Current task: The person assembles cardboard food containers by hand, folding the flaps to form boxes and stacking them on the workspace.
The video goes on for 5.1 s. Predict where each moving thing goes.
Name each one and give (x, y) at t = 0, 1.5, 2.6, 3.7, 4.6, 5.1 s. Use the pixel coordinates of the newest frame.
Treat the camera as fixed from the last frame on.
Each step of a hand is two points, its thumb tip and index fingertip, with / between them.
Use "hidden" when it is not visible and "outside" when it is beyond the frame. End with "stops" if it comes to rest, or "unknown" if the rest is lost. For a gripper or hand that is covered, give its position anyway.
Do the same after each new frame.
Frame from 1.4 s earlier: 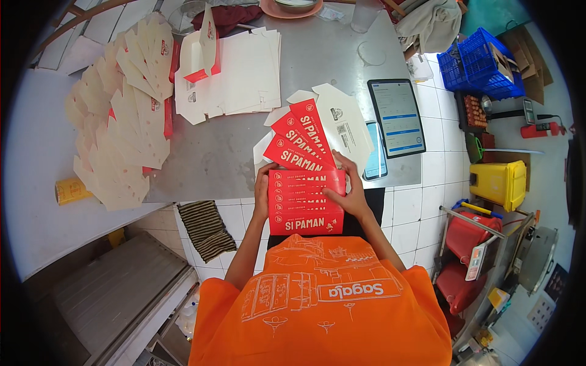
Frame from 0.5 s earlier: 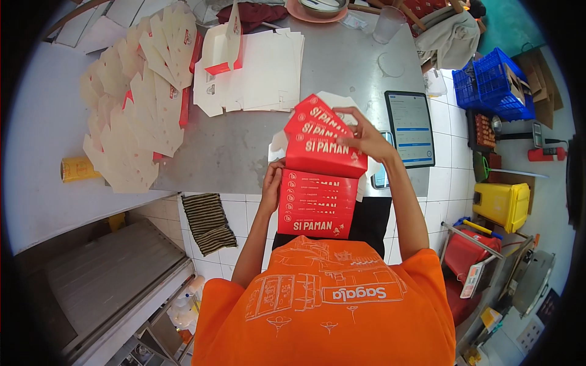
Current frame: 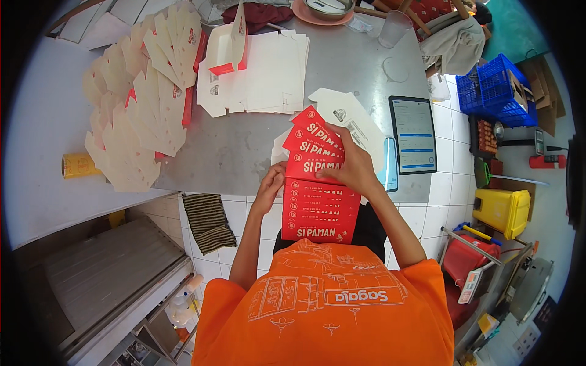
small fanned bunch of red boxes: (317, 146) (318, 144) (318, 143) (323, 130) (330, 138) (328, 156)
left hand: (282, 174)/(288, 173) (357, 186)/(363, 177) (292, 172)/(291, 163) (279, 163)/(290, 171) (286, 171)/(291, 175) (285, 170)/(291, 173)
right hand: (321, 174)/(332, 128) (342, 202)/(368, 172) (345, 188)/(356, 162) (331, 137)/(334, 118) (340, 145)/(336, 124) (338, 172)/(332, 149)

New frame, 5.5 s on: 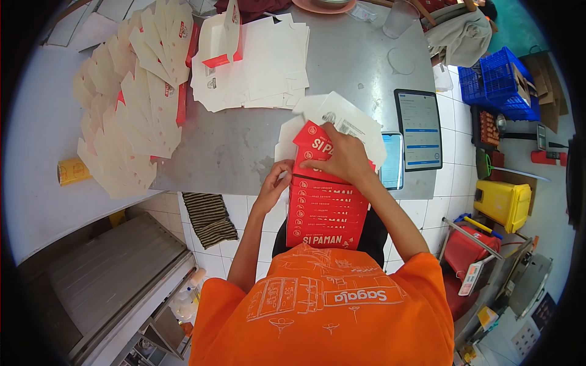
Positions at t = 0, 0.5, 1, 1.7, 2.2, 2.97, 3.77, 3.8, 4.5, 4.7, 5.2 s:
stack of nested red SI PAMAN boxes: (327, 213) (334, 212) (334, 211) (333, 204) (333, 204) (334, 201) (333, 204) stops
left hand: (291, 174)/(292, 173) (294, 179)/(293, 178) (288, 172)/(292, 169) (291, 167)/(302, 160) (301, 167)/(304, 165) (293, 155)/(299, 161) (294, 164)/(297, 165) (294, 164)/(297, 165) (292, 164)/(297, 150) (290, 162)/(294, 153) (382, 168)/(372, 150)
right hand: (306, 165)/(325, 129) (305, 171)/(311, 133) (323, 164)/(325, 125) (358, 177)/(366, 156) (347, 186)/(362, 166) (349, 142)/(340, 142) (297, 155)/(304, 150) (297, 155)/(304, 150) (294, 166)/(299, 160) (308, 173)/(305, 158) (353, 180)/(380, 155)

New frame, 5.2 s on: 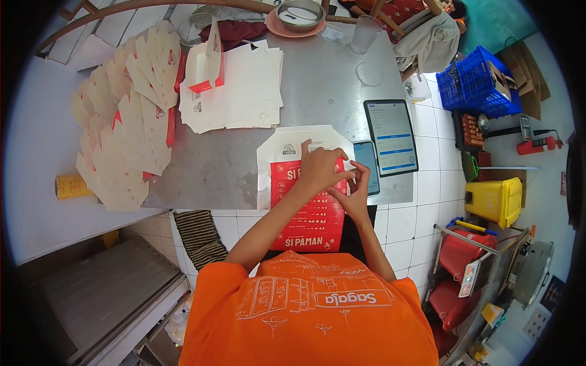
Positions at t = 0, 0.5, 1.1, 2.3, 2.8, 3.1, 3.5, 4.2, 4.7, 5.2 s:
single red and white box: (205, 65) (205, 65) (205, 65) (293, 138) (314, 131) (311, 148) (306, 158) (305, 163) stops
left hand: (355, 175)/(344, 159) (346, 178)/(344, 168) (270, 165)/(281, 178) (296, 115)/(297, 105) (268, 163)/(277, 169) (266, 166)/(270, 169) (269, 167)/(274, 168) (269, 173)/(274, 164) (337, 164)/(331, 148) (338, 172)/(332, 160)
right hand: (329, 189)/(353, 163) (329, 187)/(352, 164) (328, 183)/(331, 175) (304, 144)/(327, 109) (340, 119)/(336, 119) (328, 136)/(329, 141) (317, 150)/(320, 147) (266, 167)/(268, 157) (332, 189)/(353, 160) (328, 188)/(341, 157)

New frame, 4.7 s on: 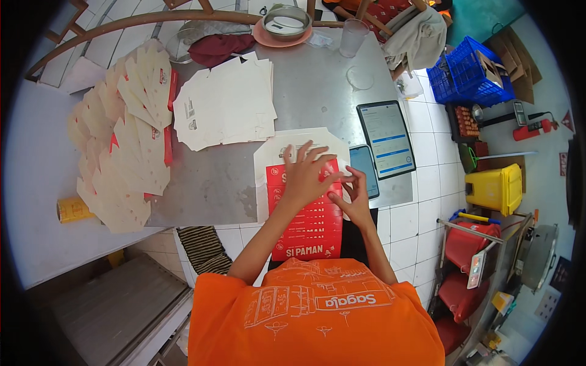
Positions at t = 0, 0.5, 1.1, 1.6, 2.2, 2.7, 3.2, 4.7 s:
stack of nested red SI PAMAN boxes: (306, 218) (305, 218) (305, 215) (310, 222) (252, 219) (237, 182) (232, 180) (239, 202)
smartphone: (364, 170) (364, 170) (364, 170) (364, 170) (361, 167) (347, 177) (326, 129) (302, 94)
black tablet: (386, 139) (386, 139) (386, 139) (386, 139) (386, 139) (386, 139) (386, 139) (361, 132)
left hand: (334, 172)/(326, 156) (335, 179)/(328, 168) (268, 171)/(277, 183) (270, 189)/(272, 198) (193, 187)/(203, 199) (195, 147)/(201, 156) (186, 149)/(195, 152) (281, 151)/(271, 134)
right hand: (330, 197)/(349, 166) (327, 196)/(337, 164) (328, 184)/(331, 179) (333, 187)/(324, 178) (353, 177)/(375, 163) (336, 192)/(363, 174) (319, 145)/(342, 121) (381, 152)/(388, 125)

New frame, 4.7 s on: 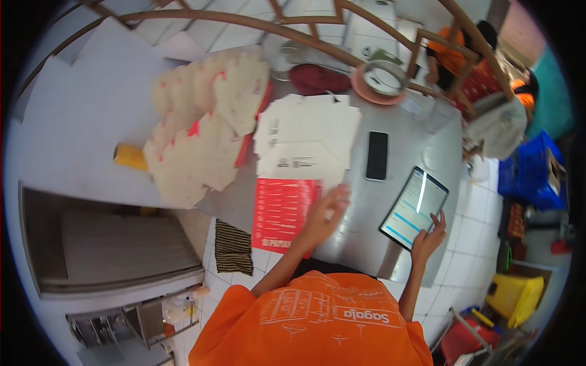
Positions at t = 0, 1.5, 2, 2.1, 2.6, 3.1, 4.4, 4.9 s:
stack of nested red SI PAMAN boxes: (286, 212) (286, 212) (286, 212) (286, 212) (286, 212) (286, 212) (283, 241) (295, 255)
large fanned bunch of red and white boxes: (223, 149) (223, 170) (242, 149) (239, 151) (228, 146) (235, 144) (335, 163) (319, 188)
left hand: (338, 205)/(336, 186) (219, 211)/(219, 199) (242, 170)/(243, 172) (244, 173)/(244, 174) (241, 168)/(245, 165) (240, 169)/(244, 159) (288, 198)/(292, 195) (287, 207)/(290, 210)
right hand: (424, 234)/(440, 211) (228, 219)/(246, 179) (246, 193)/(257, 164) (250, 195)/(257, 167) (247, 183)/(233, 156) (257, 188)/(251, 161) (360, 168)/(381, 164) (324, 200)/(342, 179)

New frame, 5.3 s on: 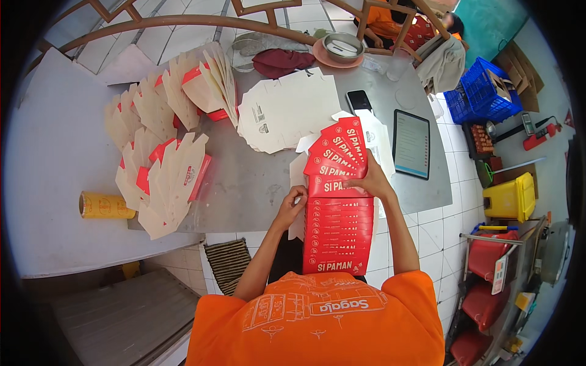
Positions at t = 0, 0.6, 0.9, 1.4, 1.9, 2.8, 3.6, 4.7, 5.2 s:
left hand: (308, 198)/(308, 196) (310, 178)/(309, 174) (367, 190)/(369, 186) (355, 193)/(362, 186) (296, 189)/(304, 185) (302, 185)/(307, 191) (304, 190)/(309, 190) (364, 197)/(371, 191) (306, 181)/(306, 171)
right hand: (344, 185)/(357, 152) (378, 182)/(385, 164) (359, 206)/(373, 182) (355, 206)/(367, 184) (360, 198)/(360, 184) (355, 167)/(359, 149) (343, 191)/(358, 151) (359, 207)/(378, 184) (363, 202)/(366, 180)

